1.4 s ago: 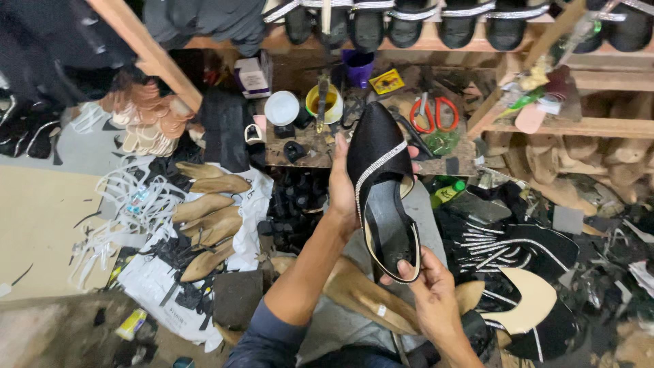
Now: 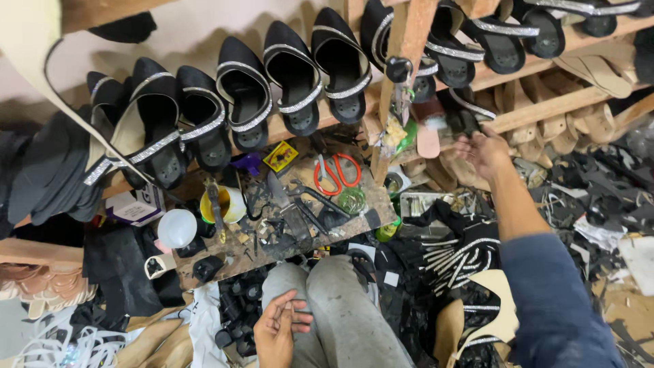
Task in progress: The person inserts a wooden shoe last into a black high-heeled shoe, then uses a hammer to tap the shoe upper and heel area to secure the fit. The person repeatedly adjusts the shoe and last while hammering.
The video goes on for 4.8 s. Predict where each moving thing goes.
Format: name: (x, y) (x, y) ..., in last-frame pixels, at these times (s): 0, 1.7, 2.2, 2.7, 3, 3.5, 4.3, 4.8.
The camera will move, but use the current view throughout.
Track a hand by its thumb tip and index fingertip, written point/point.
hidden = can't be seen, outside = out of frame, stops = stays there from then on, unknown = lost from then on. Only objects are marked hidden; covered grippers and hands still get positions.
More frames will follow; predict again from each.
black pointed shoe with rhinestone strap: (466, 110) (443, 142) stops
wooden shoe last with white label: hidden (321, 354) (328, 352) outside (312, 344) (302, 367) outside outside
black pointed insole: hidden hidden hidden (206, 302) (236, 344) (266, 335) (252, 358) (244, 358)
left hand: (288, 306)/(293, 293) (300, 326)/(308, 318) (306, 323)/(315, 317) (199, 347)/(181, 304) (185, 354)/(225, 310) (255, 344)/(293, 305) outside/(292, 334) outside/(300, 339)

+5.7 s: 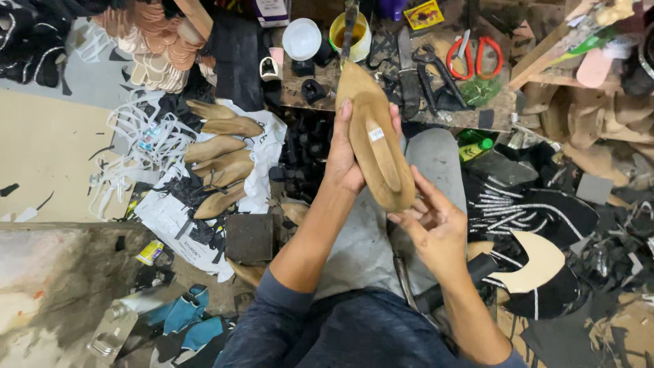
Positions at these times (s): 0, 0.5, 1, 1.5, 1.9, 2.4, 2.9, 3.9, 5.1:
wooden shoe last with white label: (373, 138) (372, 142) (383, 144) (412, 156) (384, 147) (390, 147) (391, 162) (401, 154) (420, 152)
black pointed insole: hidden hidden hidden (375, 144) (371, 135) (365, 124) (358, 111) hidden (417, 144)
left hand: (341, 100)/(381, 99) (341, 108)/(381, 105) (376, 136)/(394, 121) (418, 166)/(420, 130) (367, 161)/(417, 123) (379, 162)/(415, 138) (389, 181)/(420, 144) (394, 162)/(425, 142) (420, 150)/(463, 143)
right hand: (404, 211)/(417, 168) (400, 206)/(411, 175) (420, 205)/(393, 181) (445, 228)/(420, 191) (384, 236)/(401, 198) (403, 236)/(400, 197) (413, 244)/(399, 193) (418, 229)/(403, 198) (459, 182)/(482, 152)

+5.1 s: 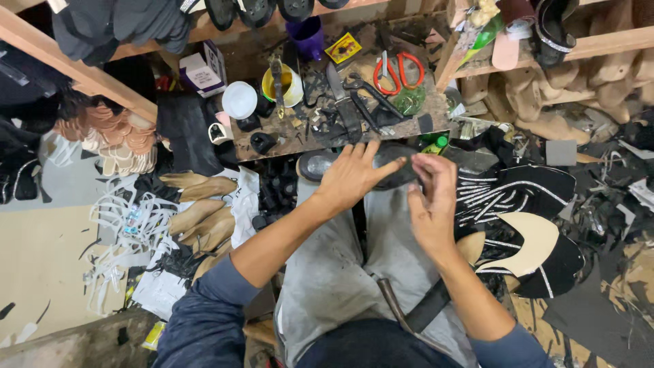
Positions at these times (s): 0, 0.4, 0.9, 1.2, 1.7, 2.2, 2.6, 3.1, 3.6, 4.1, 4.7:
wooden shoe last with white label: (370, 174) (362, 157) (353, 155) (350, 156) (354, 155) stops
black pointed insole: (368, 166) (366, 166) (356, 168) (352, 170) (356, 172) stops
left hand: (374, 170)/(408, 154) (369, 158)/(368, 122) (332, 191)/(318, 150) (329, 195)/(318, 161) stops
right hand: (413, 191)/(422, 159) (395, 199)/(365, 174) (395, 198)/(347, 174) (395, 199)/(347, 178) (421, 104)/(414, 101) (419, 105)/(416, 104) (420, 104)/(412, 105) (412, 95)/(406, 92) (417, 104)/(413, 99) (409, 88)/(406, 86) (416, 103)/(411, 94)

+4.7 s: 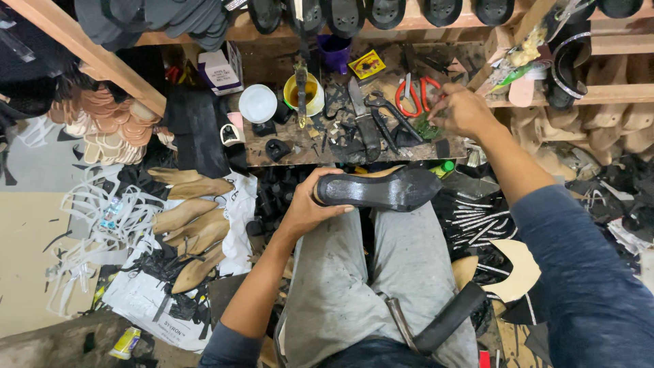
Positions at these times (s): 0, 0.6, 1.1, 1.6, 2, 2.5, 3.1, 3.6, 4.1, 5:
wooden shoe last with white label: (378, 172) (378, 172) (378, 172) (378, 171) (323, 192) (324, 191) (352, 181) (376, 172) (379, 170) (383, 190)
black pointed insole: (378, 190) (378, 190) (378, 189) (382, 188) (359, 188) (355, 185) (354, 183) (381, 186) (383, 182) (389, 182)
cobbler's hammer with black handle: (446, 320) (446, 320) (446, 320) (446, 320) (446, 320) (446, 320) (446, 320) (440, 345) (395, 224) (389, 231)
small metal nail: hidden hidden hidden (397, 125) (344, 181) (344, 186) (349, 185) (354, 184) hidden hidden
right hand: (433, 126)/(428, 117) (429, 131)/(420, 121) (439, 120)/(432, 113) (408, 135)/(404, 124) (349, 185)/(347, 176) (350, 189)/(350, 180) (341, 203)/(343, 189) (461, 357)/(430, 320) (389, 238)/(391, 220) (369, 229)/(372, 225)

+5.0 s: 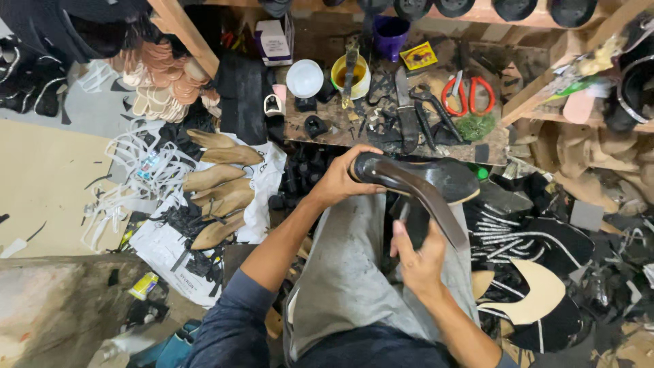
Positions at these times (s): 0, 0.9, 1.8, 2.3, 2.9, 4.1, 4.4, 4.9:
wooden shoe last with white label: (414, 184) (459, 232) (387, 224) (387, 259) (392, 293) (387, 191) (373, 191) (352, 195)
black pointed insole: (421, 177) (420, 205) (360, 165) (367, 198) (374, 234) hidden hidden hidden
cobbler's hammer with black handle: (417, 220) (450, 325) stops
left hand: (379, 192)/(380, 156) (463, 238)/(459, 166) (376, 205)/(400, 177) (378, 237)/(402, 217) (387, 266)/(412, 246) (332, 179)/(341, 175) (321, 183)/(324, 171) (337, 207)/(354, 172)
right hand: (394, 218)/(398, 215) (416, 280)/(440, 251) (412, 307)/(441, 258) outside (405, 239)/(395, 195) (441, 180)/(437, 194) (486, 231)/(482, 230) (513, 281)/(512, 279)

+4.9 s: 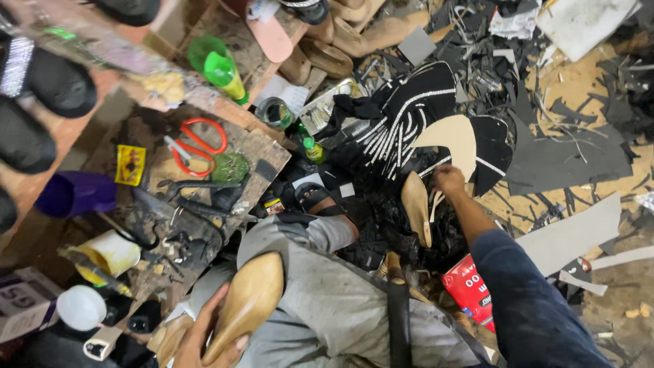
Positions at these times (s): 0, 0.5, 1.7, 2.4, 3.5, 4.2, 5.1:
wooden shoe last with white label: (245, 305) (250, 321) (259, 312) outside outside stops
black shoe upper with rhinestone trim: hidden hidden (435, 104) (370, 194) (260, 343) (317, 353) (303, 345)
left hand: (243, 337)/(224, 289) (231, 317)/(236, 297) (267, 363)/(222, 290) outside outside outside outside
right hand: (430, 164)/(429, 160) (412, 127)/(410, 122) (444, 155)/(451, 120) (396, 135)/(368, 136) (326, 320)/(314, 295) (378, 340)/(380, 342) (347, 330)/(350, 332)

